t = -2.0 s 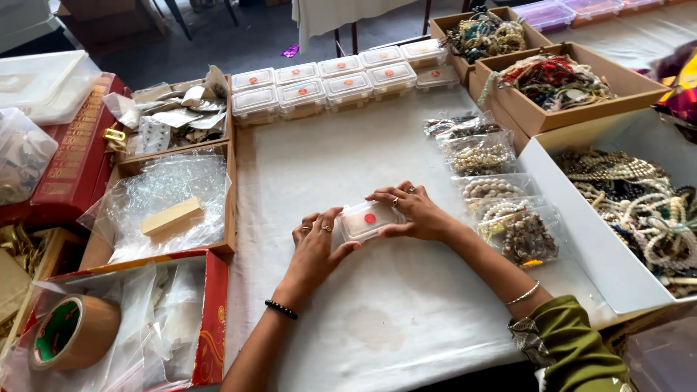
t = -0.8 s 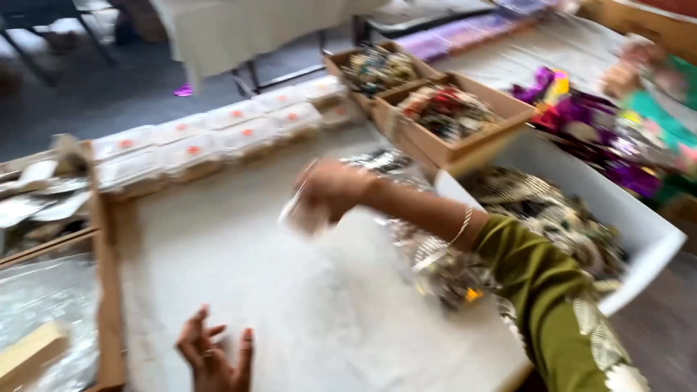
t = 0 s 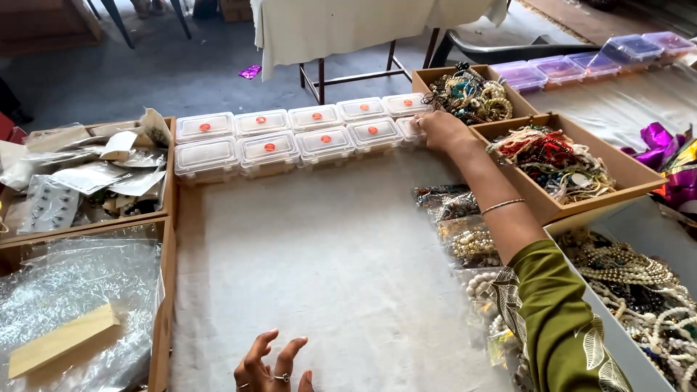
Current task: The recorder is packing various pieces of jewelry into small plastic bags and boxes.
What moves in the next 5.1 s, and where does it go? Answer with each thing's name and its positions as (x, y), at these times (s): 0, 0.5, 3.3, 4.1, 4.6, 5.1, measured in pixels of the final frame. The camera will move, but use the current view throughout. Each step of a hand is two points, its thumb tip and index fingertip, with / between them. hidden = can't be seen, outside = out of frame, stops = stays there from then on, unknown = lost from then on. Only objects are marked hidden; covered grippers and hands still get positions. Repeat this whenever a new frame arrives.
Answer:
small clear plastic box with red sticker: (413, 128) (402, 134) (424, 139) stops
left hand: (298, 376)/(302, 338) (305, 377)/(306, 350) (321, 366)/(318, 369) (322, 373)/(328, 364) (329, 361)/(324, 365) (333, 368)/(329, 363)
right hand: (430, 135)/(412, 122) (422, 141)/(410, 129) (286, 130)/(297, 119) (249, 136)/(261, 116) (193, 146)/(215, 136) (201, 196)/(209, 133)

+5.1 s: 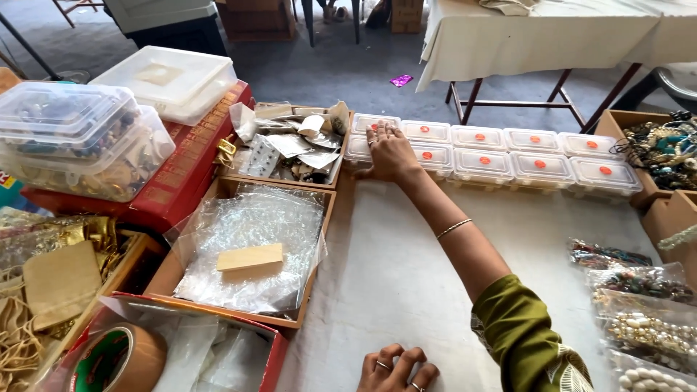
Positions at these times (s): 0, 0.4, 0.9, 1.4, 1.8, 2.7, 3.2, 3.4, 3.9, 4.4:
left hand: (433, 379)/(429, 372) (430, 378)/(430, 375) outside/(441, 374) outside/(433, 372) outside/(428, 372) (407, 386)/(416, 359) (409, 389)/(417, 361) (410, 389)/(417, 361) outside/(423, 363) outside/(432, 370)
right hand: (352, 178)/(373, 125) (360, 169)/(372, 125) (372, 229)/(385, 174) outside/(522, 382) outside outside outside outside outside outside

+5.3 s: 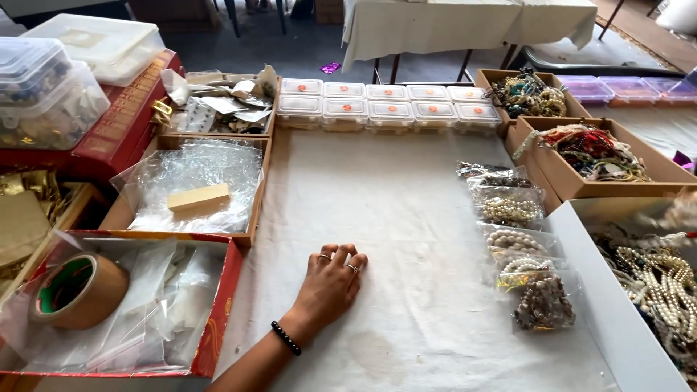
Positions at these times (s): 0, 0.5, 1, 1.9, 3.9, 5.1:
thin black and white beaded necklace: hidden hidden hidden (360, 248) (349, 237) (427, 185)
left hand: (355, 276)/(361, 257) (356, 275)/(362, 256) (350, 258)/(354, 244) (356, 266)/(355, 252) (336, 202)/(336, 204) (341, 245)/(358, 231)

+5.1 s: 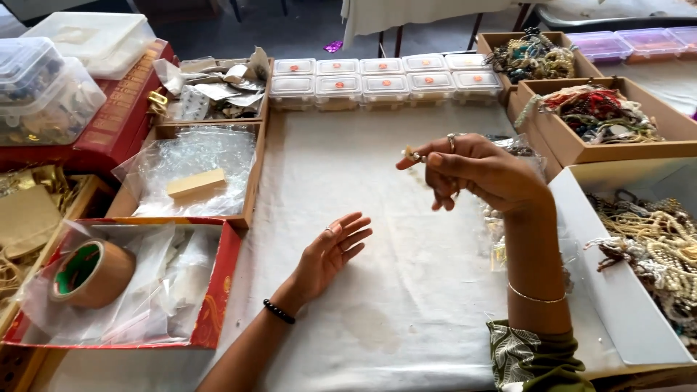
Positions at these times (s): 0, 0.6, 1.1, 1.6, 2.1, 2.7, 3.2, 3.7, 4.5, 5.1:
thin black and white beaded necklace: (419, 166) (393, 205) (392, 209) (397, 192) (487, 144) hidden hidden hidden hidden hidden
left hand: (341, 227)/(360, 215) (319, 210)/(371, 211) (315, 211)/(363, 209) (314, 210)/(359, 203) (334, 221)/(370, 212) (330, 223)/(363, 216) (348, 236)/(380, 237) (354, 243)/(378, 245) (356, 247)/(370, 248) (349, 252)/(361, 253)
right hand: (437, 152)/(412, 161) (418, 147)/(391, 158) (422, 147)/(394, 157) (444, 119)/(400, 137) (532, 116)/(491, 101) (607, 226)/(640, 196) outside/(696, 214) (618, 254)/(615, 223) (670, 307)/(646, 253) outside

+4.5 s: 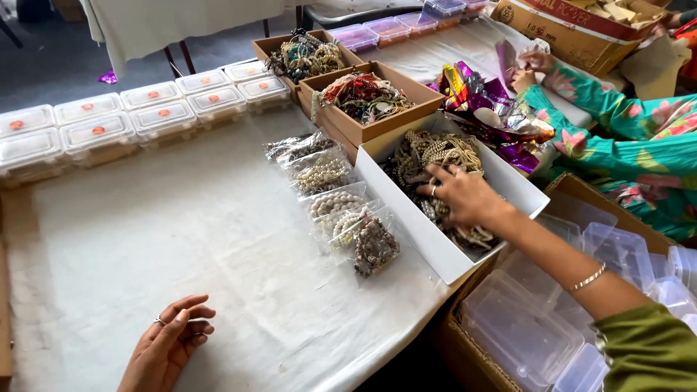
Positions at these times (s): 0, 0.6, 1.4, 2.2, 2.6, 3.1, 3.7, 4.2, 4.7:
cream cord necklace with dark pendant: hidden hidden (432, 133) (446, 179) (442, 101) (394, 119) hidden hidden hidden
left hand: (180, 310)/(202, 300) (183, 314)/(201, 304) (184, 311)/(204, 300) (183, 304)/(202, 294) (182, 301)/(201, 290) (194, 305)/(218, 297) (192, 307)/(214, 295) stops
right hand: (447, 224)/(421, 191) (457, 140)/(433, 123) (459, 140)/(444, 144) (461, 145)/(462, 136) (465, 50)/(472, 39) (429, 63)/(436, 47) (451, 242)/(436, 219) (432, 233)/(426, 229) (497, 148)/(479, 154)

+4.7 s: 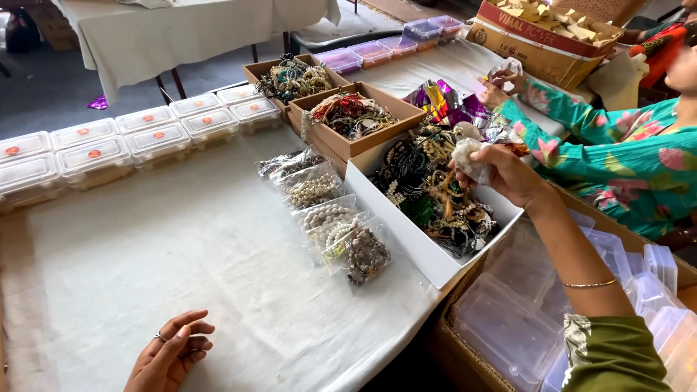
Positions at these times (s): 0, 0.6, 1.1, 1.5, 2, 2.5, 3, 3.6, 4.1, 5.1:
small plastic bag of white beads: (470, 159) (464, 173) (273, 317) (183, 305) (197, 303) (205, 313) (213, 311) (207, 315) (206, 308) (224, 283)
left hand: (182, 325)/(202, 313) (184, 327)/(204, 315) (239, 339)/(247, 311) (188, 321)/(195, 306) (196, 322)/(197, 304) (198, 317)/(209, 315) (199, 322)/(178, 293) (218, 327)/(192, 296) (209, 325)/(191, 307) unknown
right hand: (473, 157)/(458, 163) (472, 156)/(442, 170) (260, 309)/(261, 304) (217, 292)/(208, 292) (223, 298)/(226, 299) (220, 302)/(217, 295) (225, 281)/(222, 295) (225, 322)/(207, 289) (228, 301)/(223, 291) (238, 284)/(234, 274)

